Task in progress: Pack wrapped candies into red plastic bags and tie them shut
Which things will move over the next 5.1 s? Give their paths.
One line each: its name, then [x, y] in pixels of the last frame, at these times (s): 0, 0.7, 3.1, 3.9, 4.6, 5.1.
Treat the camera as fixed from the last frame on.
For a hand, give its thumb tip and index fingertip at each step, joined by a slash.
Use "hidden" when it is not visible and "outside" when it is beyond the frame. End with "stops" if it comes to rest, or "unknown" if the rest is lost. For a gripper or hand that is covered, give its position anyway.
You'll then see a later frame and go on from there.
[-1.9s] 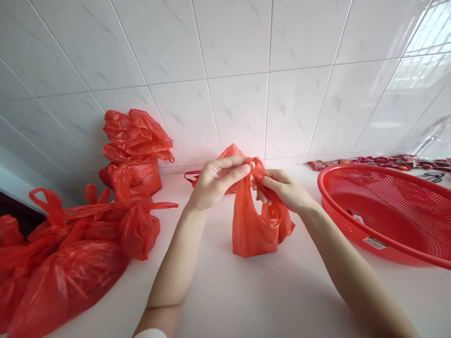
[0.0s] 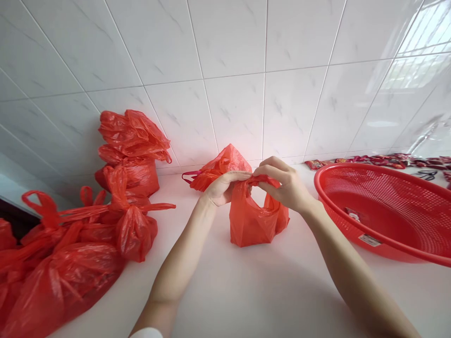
filled red plastic bag: [256, 220] [253, 211] hidden [84, 221] stops
thin red plastic bag: hidden hidden hidden hidden [267, 165] [283, 185]
left hand: [253, 174]/[251, 181] [234, 172]/[230, 168] unknown
right hand: [258, 179]/[252, 182] [261, 186]/[258, 191] [311, 153]/[308, 160] [279, 189]/[272, 185] [288, 144]/[270, 151] [303, 139]/[294, 145]

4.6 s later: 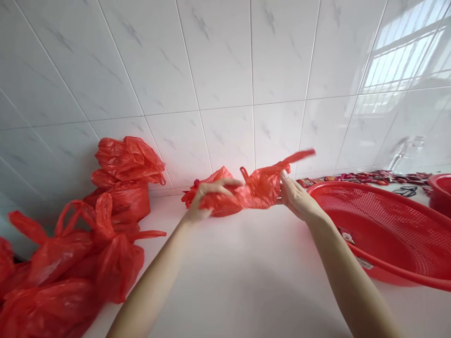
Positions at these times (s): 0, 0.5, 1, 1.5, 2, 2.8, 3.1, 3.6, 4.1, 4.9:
thin red plastic bag: [258, 188] [275, 207] [266, 226] [297, 245] [297, 252] [272, 244] [268, 245] [269, 246] [263, 236] [288, 288]
left hand: [223, 186]/[226, 190] [241, 245]/[266, 242] [262, 193]/[266, 196] [271, 209]/[267, 225] [274, 256]/[276, 256] [264, 233]/[254, 238] [263, 238]/[265, 248] [255, 278]/[255, 268] [242, 256]/[234, 258] [239, 270]/[240, 281]
right hand: [276, 169]/[262, 173] [289, 164]/[282, 168] [276, 173]/[263, 175] [275, 175]/[270, 189] [287, 169]/[273, 187] [280, 174]/[281, 191] [279, 177]/[279, 193] [267, 193]/[263, 199] [281, 247]/[277, 243] [286, 265]/[281, 274]

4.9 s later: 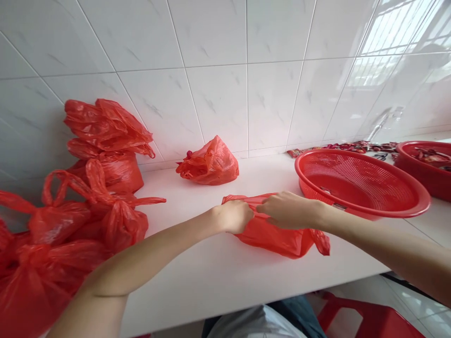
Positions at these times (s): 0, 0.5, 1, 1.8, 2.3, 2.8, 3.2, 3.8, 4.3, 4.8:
thin red plastic bag: [276, 230] [274, 225] [269, 217] [265, 219] [265, 222] [263, 217] [263, 217] [267, 207] [263, 207] [262, 204]
left hand: [236, 223]/[237, 229] [253, 212]/[253, 221] [245, 229]/[238, 223] [239, 232]/[238, 225] [246, 237]/[243, 223] [241, 235]/[242, 220] [240, 234]/[244, 217] [254, 225]/[244, 224] [243, 219]/[238, 219] [273, 225]/[269, 226]
right hand: [276, 215]/[271, 222] [291, 234]/[292, 230] [306, 223]/[289, 216] [299, 226]/[286, 212] [297, 230]/[284, 213] [294, 222]/[286, 221] [295, 224]/[289, 223] [286, 207]/[281, 209] [287, 211]/[290, 208] [280, 197]/[277, 199]

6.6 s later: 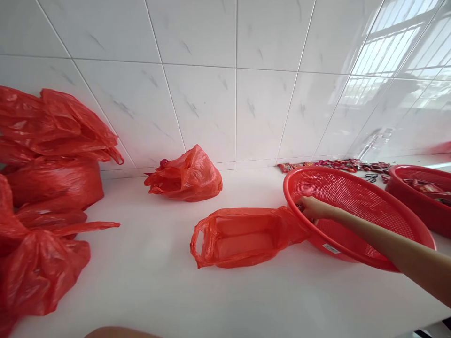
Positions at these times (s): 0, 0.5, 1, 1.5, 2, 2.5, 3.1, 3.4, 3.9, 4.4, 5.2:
handful of wrapped candies: [300, 207] [310, 191] [277, 204] [254, 231] [259, 237] [257, 244] [253, 244] [250, 243] [246, 247] [240, 247] [240, 247]
right hand: [302, 218]/[299, 216] [308, 202]/[314, 200] [278, 212]/[282, 208] [238, 228]/[255, 223] [253, 212]/[249, 227] [251, 217]/[251, 237] [250, 221]/[252, 242] [251, 226]/[247, 224] [249, 226]/[256, 236] [252, 222]/[252, 232] [252, 234]/[247, 207]

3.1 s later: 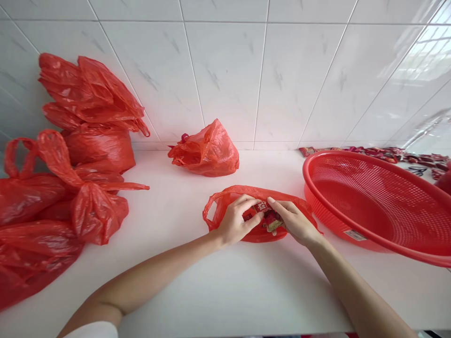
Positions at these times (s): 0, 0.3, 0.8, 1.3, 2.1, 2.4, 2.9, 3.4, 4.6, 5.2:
handful of wrapped candies: [268, 217] [265, 215] [261, 218] [253, 216] stops
left hand: [263, 212]/[265, 205] [256, 203]/[262, 203] [259, 203]/[265, 221] [264, 205]/[260, 221] [257, 199]/[251, 216] [268, 216]/[251, 228] [258, 217]/[250, 224] [255, 213]/[251, 222] [260, 219]/[258, 227] [259, 216]/[260, 229]
right hand: [266, 197]/[265, 217] [266, 201]/[261, 200] [265, 201]/[270, 212] [267, 198]/[266, 208] [265, 210]/[263, 184] [266, 219]/[254, 192] [265, 218]/[258, 188] [264, 207]/[263, 197] [262, 206]/[265, 210] [260, 208]/[262, 213]

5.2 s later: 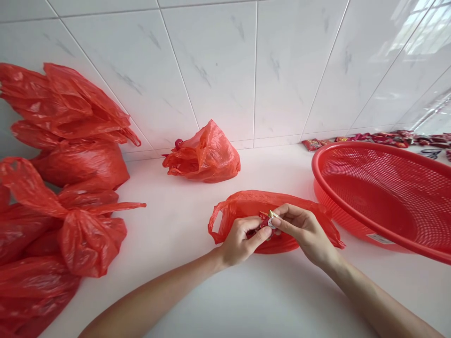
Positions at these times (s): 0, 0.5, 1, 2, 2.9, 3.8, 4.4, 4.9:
pink and gold wrapped candy: [268, 222] [271, 220] [269, 223] [268, 217] [267, 214] [271, 218] [273, 214] [273, 215]
left hand: [271, 227]/[274, 240] [272, 225]/[275, 233] [273, 228]/[276, 238] [270, 219]/[272, 225] [264, 212]/[267, 212] [266, 218]/[266, 215] stops

